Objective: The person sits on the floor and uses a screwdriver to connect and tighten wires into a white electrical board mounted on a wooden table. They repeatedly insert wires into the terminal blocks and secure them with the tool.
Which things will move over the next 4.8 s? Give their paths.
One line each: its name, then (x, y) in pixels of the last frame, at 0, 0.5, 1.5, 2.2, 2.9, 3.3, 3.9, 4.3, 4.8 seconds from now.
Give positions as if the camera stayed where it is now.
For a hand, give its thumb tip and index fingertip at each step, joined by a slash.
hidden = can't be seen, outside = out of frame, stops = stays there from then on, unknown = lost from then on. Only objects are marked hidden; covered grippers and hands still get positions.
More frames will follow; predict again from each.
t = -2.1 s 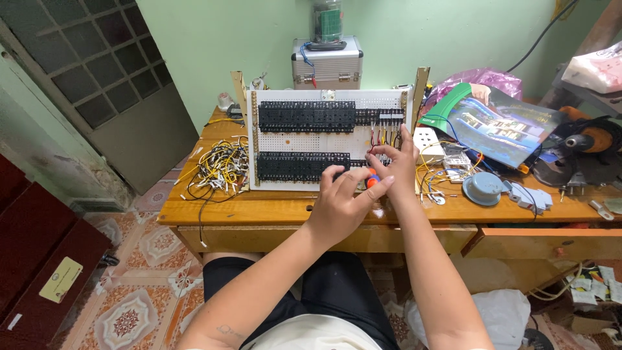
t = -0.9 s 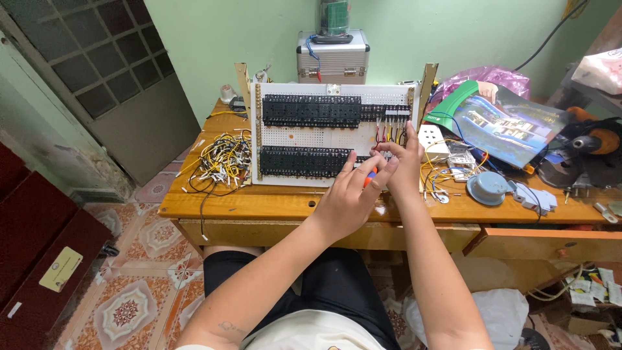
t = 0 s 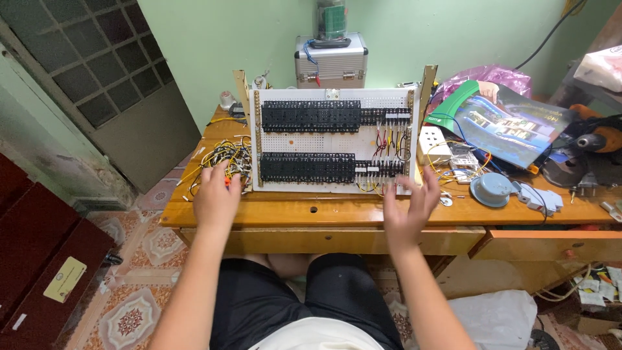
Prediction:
orange and blue screwdriver: (227, 181) (234, 173) hidden (228, 164) (228, 157) hidden hidden hidden hidden
left hand: (237, 176)/(228, 162) (233, 174)/(233, 168) (232, 175)/(223, 163) (224, 171)/(229, 165) (227, 160)/(230, 160) (229, 160)/(229, 162) (229, 170)/(232, 179) (231, 160)/(233, 164) (228, 182)/(228, 177)
right hand: (391, 184)/(398, 180) (309, 297)/(303, 292) (306, 304)/(301, 299) stops

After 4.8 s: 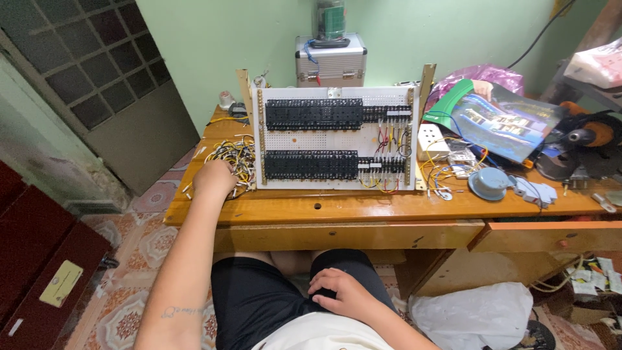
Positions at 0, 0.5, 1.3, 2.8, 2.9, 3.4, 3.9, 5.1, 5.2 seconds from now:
orange and blue screwdriver: hidden (222, 147) (314, 287) (307, 291) (305, 290) (302, 290) stops
short black wire with white ends: hidden (240, 138) (331, 276) (332, 276) (331, 275) (327, 277) (332, 271) (383, 145) (380, 142)
left hand: (234, 179)/(233, 174) (242, 140)/(244, 145) (331, 290)/(331, 291) (325, 290)/(327, 292) (324, 288)/(324, 294) (319, 289)/(321, 296) (315, 288)/(318, 294) (313, 290)/(313, 285) (312, 290)/(313, 285)
right hand: (313, 298)/(309, 293) (313, 297)/(308, 293) (331, 268)/(324, 262) (340, 260)/(337, 257) (340, 261)/(338, 257) (334, 266)/(332, 263) (343, 257)/(341, 252) (378, 152)/(386, 141) (376, 149)/(379, 142)

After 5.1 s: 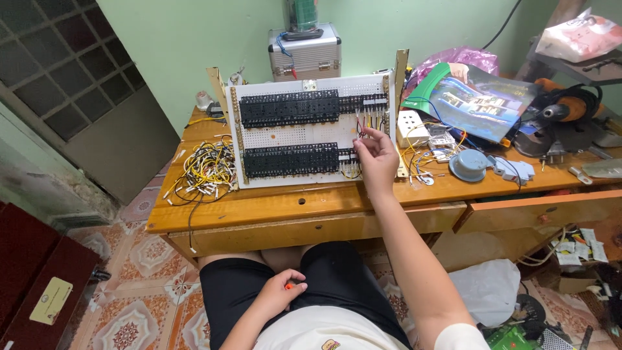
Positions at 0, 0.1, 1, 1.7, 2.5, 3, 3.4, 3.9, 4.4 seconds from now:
short black wire with white ends: (361, 135) (357, 133) (358, 118) (356, 118) (354, 124) (354, 126) hidden hidden hidden
left hand: (305, 286)/(305, 281) (304, 286)/(305, 281) (304, 285)/(305, 281) (284, 309)/(301, 282) (360, 101)/(362, 92) (351, 109)/(373, 94) (371, 99)/(375, 81) (366, 105)/(376, 49) (368, 84)/(374, 58)
right hand: (355, 142)/(363, 131) (354, 140)/(356, 133) (355, 119)/(358, 124) (353, 119)/(355, 119) (349, 120)/(353, 125) (353, 124)/(353, 124) (352, 126)/(356, 124) (356, 115)/(357, 127) (350, 119)/(357, 118)

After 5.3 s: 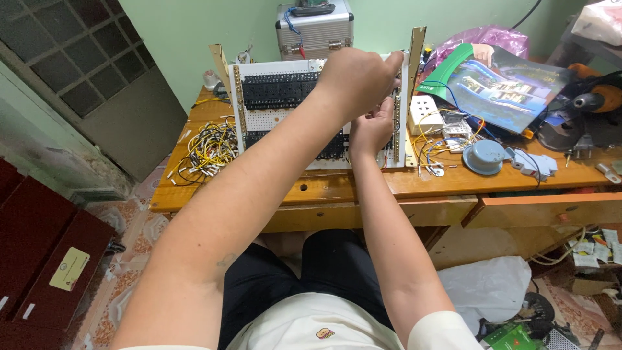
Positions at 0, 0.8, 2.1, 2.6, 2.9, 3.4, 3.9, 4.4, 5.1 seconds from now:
orange and blue screwdriver: hidden hidden hidden hidden (373, 56) (346, 105) (331, 108) (332, 105) (358, 101)
short black wire with white ends: hidden hidden hidden hidden (366, 116) (370, 100) (370, 104) (361, 99) (368, 95)
left hand: (394, 80)/(383, 67) (390, 63)/(389, 30) (367, 73)/(393, 40) (363, 84)/(404, 69) (371, 56)/(383, 22) (334, 106)/(334, 71) (312, 104)/(303, 84) (345, 106)/(356, 87) (365, 102)/(369, 90)
right hand: (356, 100)/(367, 98) (360, 104)/(369, 101) (362, 106)/(366, 101) (358, 102)/(365, 99) (362, 121)/(364, 113) (372, 88)/(369, 83) (382, 94)/(375, 92) (371, 87)/(366, 85) (370, 92)/(371, 89)

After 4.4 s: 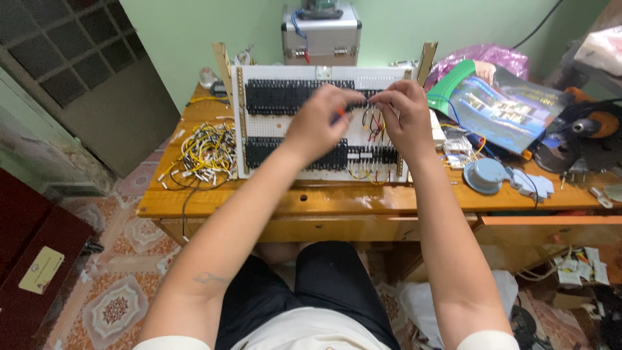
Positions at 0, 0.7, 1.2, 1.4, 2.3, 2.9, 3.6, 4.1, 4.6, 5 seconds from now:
orange and blue screwdriver: (338, 115) (364, 112) (341, 143) (343, 146) (355, 127) (321, 259) (319, 113) (321, 113) (359, 119) (353, 124)
short black wire with white ends: (367, 111) (374, 107) (370, 119) (371, 121) (373, 122) (367, 124) (386, 116) (384, 114) (374, 121) (367, 122)
left hand: (351, 117)/(365, 99) (370, 114)/(376, 102) (367, 109)/(367, 96) (368, 113)/(370, 99) (370, 122)/(366, 124) (339, 220)/(341, 216) (366, 116)/(383, 121) (373, 124)/(374, 125) (372, 126)/(372, 115) (362, 132)/(365, 127)
right hand: (378, 99)/(374, 97) (376, 103)/(377, 101) (365, 128)/(365, 126) (365, 130)/(361, 132) (364, 136)/(363, 132) (364, 134)/(366, 130) (383, 117)/(377, 117) (383, 117)/(378, 109) (377, 125)/(378, 123) (369, 112)/(370, 120)

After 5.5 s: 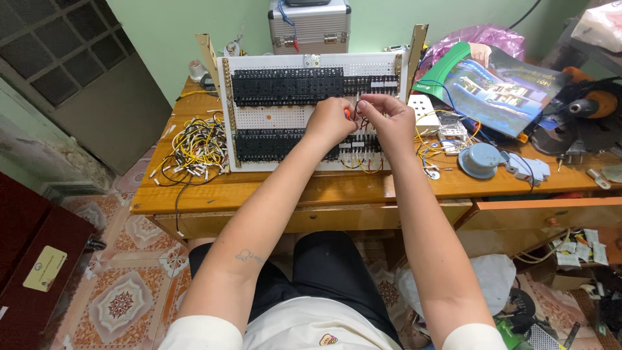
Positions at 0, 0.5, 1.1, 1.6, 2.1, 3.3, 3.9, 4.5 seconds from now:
orange and blue screwdriver: (347, 113) (346, 113) (346, 113) (346, 115) (347, 116) (346, 120) (346, 126) (334, 140)
short black wire with white ends: (358, 110) (358, 110) (357, 110) (356, 112) (357, 112) (359, 121) stops
left hand: (356, 126)/(355, 122) (357, 128)/(355, 124) (360, 127)/(354, 123) (360, 128)/(354, 125) (359, 131)/(354, 125) (358, 134)/(358, 124) (355, 138)/(357, 123) (341, 146)/(344, 118)
right hand: (358, 103)/(360, 98) (360, 107)/(364, 100) (358, 105)/(363, 98) (359, 104)/(363, 98) (361, 104)/(365, 99) (358, 132)/(360, 132) stops

